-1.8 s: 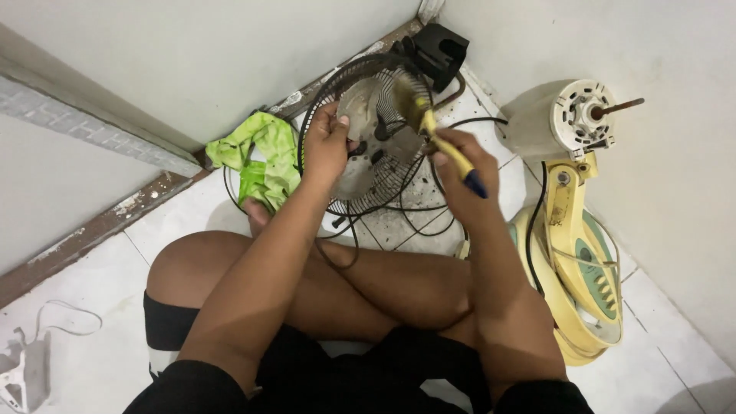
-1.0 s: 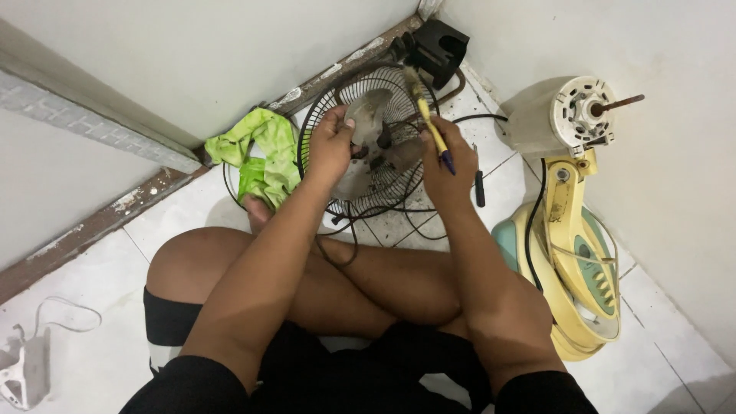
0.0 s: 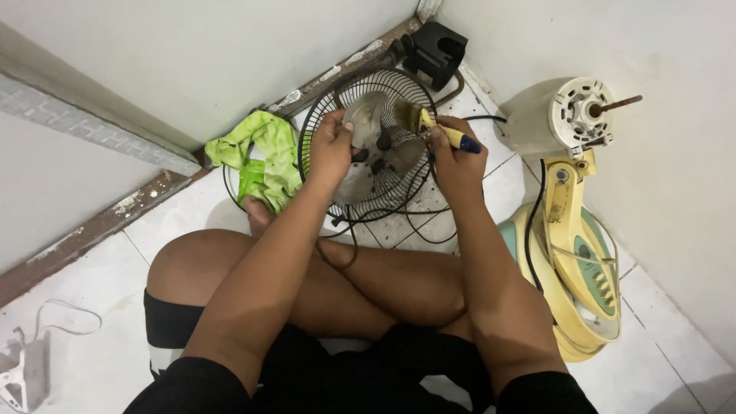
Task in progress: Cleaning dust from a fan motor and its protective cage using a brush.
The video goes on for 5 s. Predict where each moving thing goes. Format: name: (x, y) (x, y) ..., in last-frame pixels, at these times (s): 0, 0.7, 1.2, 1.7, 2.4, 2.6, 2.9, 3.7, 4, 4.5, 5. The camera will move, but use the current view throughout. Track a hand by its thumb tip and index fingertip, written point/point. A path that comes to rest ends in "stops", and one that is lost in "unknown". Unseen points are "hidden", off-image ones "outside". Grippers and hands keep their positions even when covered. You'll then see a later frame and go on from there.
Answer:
black wire fan cage with blades and rotor: (368, 144) (369, 144) (370, 142) (369, 141) (367, 142) (367, 143) (367, 143) (373, 143) (387, 132) (380, 141) (380, 142)
yellow paintbrush with blue handle tip: (437, 127) (403, 138) (402, 141) (408, 147) (418, 133) (405, 153) (402, 147) (404, 141) (403, 149) (405, 139) (415, 132)
left hand: (344, 125)/(352, 117) (340, 123)/(351, 116) (340, 121)/(350, 113) (342, 121)/(351, 114) (339, 122)/(347, 115) (337, 120)/(347, 114) (339, 121)/(347, 115) (336, 117)/(346, 110) (336, 106)/(345, 99) (345, 109)/(353, 104) (346, 110)/(357, 106)
right hand: (433, 128)/(434, 121) (405, 152)/(404, 136) (405, 150)/(404, 137) (416, 152)/(410, 143) (423, 145)/(420, 135) (402, 156)/(400, 149) (405, 155)/(401, 145) (409, 157)/(409, 141) (406, 175)/(406, 153) (408, 169)/(406, 147) (409, 155)/(417, 133)

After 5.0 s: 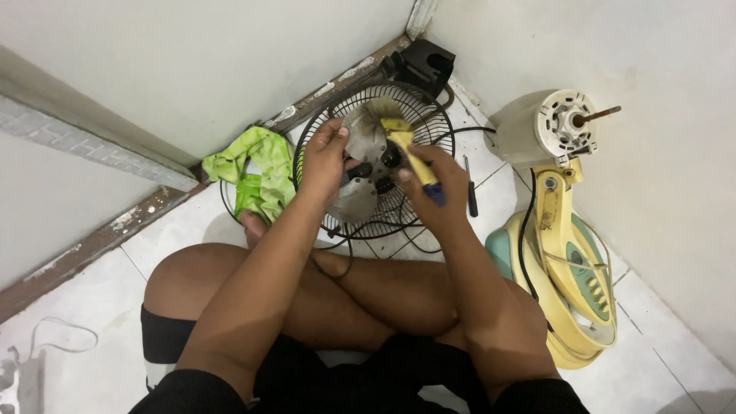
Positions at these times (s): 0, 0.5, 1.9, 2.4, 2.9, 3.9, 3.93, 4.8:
black wire fan cage with blades and rotor: (375, 159) (376, 160) (361, 161) (360, 161) (374, 157) (414, 173) (414, 173) (423, 157)
yellow paintbrush with blue handle tip: (407, 149) (416, 172) (420, 149) (436, 142) (468, 132) (496, 143) (496, 144) (508, 134)
left hand: (341, 129)/(351, 124) (340, 131)/(349, 125) (338, 139)/(343, 134) (340, 143)/(336, 131) (359, 147)/(364, 137) (435, 235)/(444, 193) (437, 235)/(450, 198) (403, 196)/(415, 148)
right hand: (402, 171)/(409, 150) (413, 175)/(410, 165) (422, 156)/(424, 146) (441, 147)/(440, 140) (458, 137)/(459, 125) (484, 136)/(500, 134) (485, 137)/(500, 135) (527, 125)/(518, 129)

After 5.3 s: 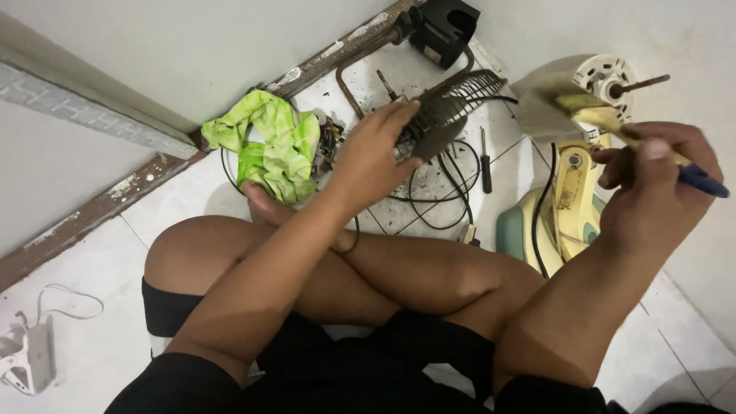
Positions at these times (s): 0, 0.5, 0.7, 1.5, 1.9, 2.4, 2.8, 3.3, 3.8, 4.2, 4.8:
black wire fan cage with blades and rotor: (435, 115) (429, 102) (436, 114) (446, 115) (436, 115) (440, 115) (437, 122) (427, 95) (461, 69) (462, 62) (396, 60)
yellow paintbrush with blue handle tip: (627, 135) (500, 108) (488, 123) (484, 129) (487, 135) (487, 132) (494, 136) (519, 186) (501, 176) (500, 179) (470, 188)
left hand: (415, 164)/(413, 101) (406, 150)/(401, 89) (410, 156)/(413, 99) (406, 142)/(412, 100) (381, 119)/(390, 91) (425, 143)/(435, 126) (377, 143)/(405, 108) (406, 117)/(419, 109) (377, 111)/(303, 55) (432, 158)/(403, 84) (363, 126)/(351, 82)
right hand: (655, 150)/(641, 138) (507, 120)/(506, 109) (490, 124)/(487, 123) (487, 125)/(479, 130) (498, 128)/(490, 132) (496, 127)/(489, 129) (501, 133)/(499, 131) (589, 118)/(548, 136) (567, 126)/(569, 116) (571, 136)/(577, 116) (527, 128)/(513, 100)

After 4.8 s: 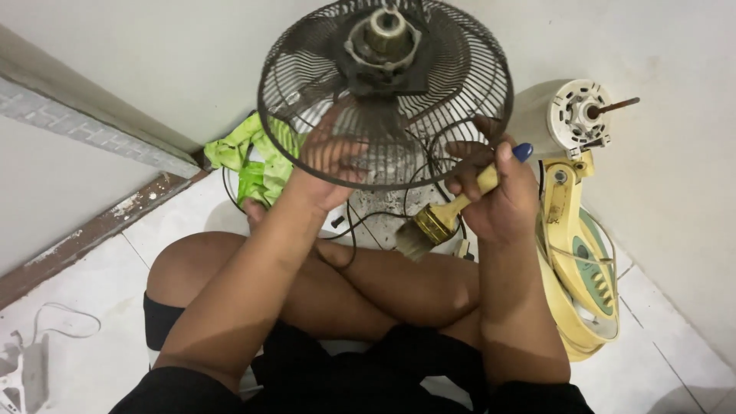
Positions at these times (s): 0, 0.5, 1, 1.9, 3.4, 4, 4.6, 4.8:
black wire fan cage with blades and rotor: (385, 87) (371, 81) (368, 79) (360, 80) (417, 84) (415, 84) (398, 96) (394, 103)
yellow paintbrush with blue handle tip: (458, 205) (487, 188) (490, 112) (452, 97) (506, 118) (505, 114) (495, 121) (496, 122)
left hand: (357, 147)/(345, 106) (342, 133)/(334, 95) (340, 137)/(340, 86) (355, 157)/(343, 126) (375, 133)/(369, 140) (310, 102)/(359, 96) (350, 117)/(372, 117) (361, 122)/(378, 114)
right hand: (509, 148)/(495, 123) (554, 130)/(506, 140) (512, 146)/(523, 130) (466, 112)/(463, 118) (520, 140)/(506, 115) (528, 139)/(505, 120) (519, 145)/(498, 135) (518, 143)/(497, 136)

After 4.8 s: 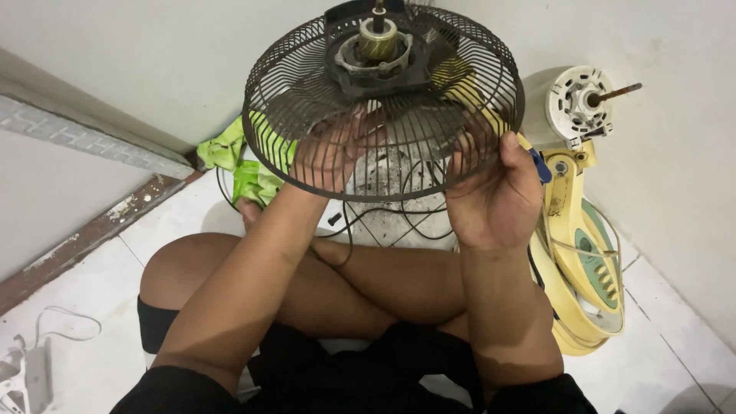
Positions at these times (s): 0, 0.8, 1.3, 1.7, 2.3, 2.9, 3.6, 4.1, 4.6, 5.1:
black wire fan cage with blades and rotor: (383, 94) (372, 104) (352, 98) (347, 94) (326, 99) (317, 96) (323, 104) (322, 103) (317, 100) (319, 108)
yellow paintbrush with blue handle tip: (489, 114) (472, 113) (478, 111) (495, 132) (490, 116) (477, 118) (463, 133) (468, 120) (469, 130) (468, 127)
left hand: (350, 115)/(369, 106) (360, 129)/(374, 113) (356, 138)/(358, 114) (357, 135)/(352, 107) (342, 123)/(335, 103) (336, 125)/(334, 105) (323, 105)/(330, 99) (328, 112)/(331, 97) (339, 126)/(328, 105) (330, 132)/(330, 115)
right hand: (513, 135)/(490, 128) (502, 130)/(474, 120) (534, 119)/(502, 101) (540, 142)/(526, 125) (519, 125)/(512, 116) (519, 130)/(509, 125) (501, 129)/(489, 125) (505, 120)/(493, 116) (508, 132)/(498, 127) (506, 125)/(495, 121)

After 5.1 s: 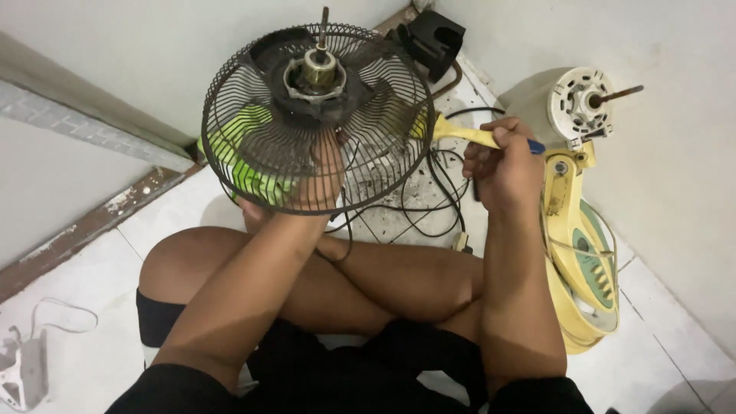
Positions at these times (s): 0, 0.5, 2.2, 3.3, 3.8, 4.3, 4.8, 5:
black wire fan cage with blades and rotor: (319, 113) (326, 113) (341, 135) (362, 129) (368, 141) (369, 146) (380, 141) (366, 139)
yellow paintbrush with blue handle tip: (465, 133) (479, 138) (531, 141) (479, 154) (481, 145) (489, 136) (500, 124) (493, 120)
left hand: (330, 136)/(329, 119) (332, 147)/(330, 136) (357, 150)/(341, 140) (360, 132)/(361, 140) (368, 168)/(367, 145) (368, 173)/(380, 137) (388, 158)/(377, 116) (378, 161)/(374, 120)
right hand: (501, 132)/(491, 128) (515, 137)/(506, 133) (514, 144)/(510, 131) (471, 142)/(472, 121) (475, 139)/(482, 115) (478, 136)/(480, 111) (488, 119)/(500, 98) (462, 122)/(485, 112)

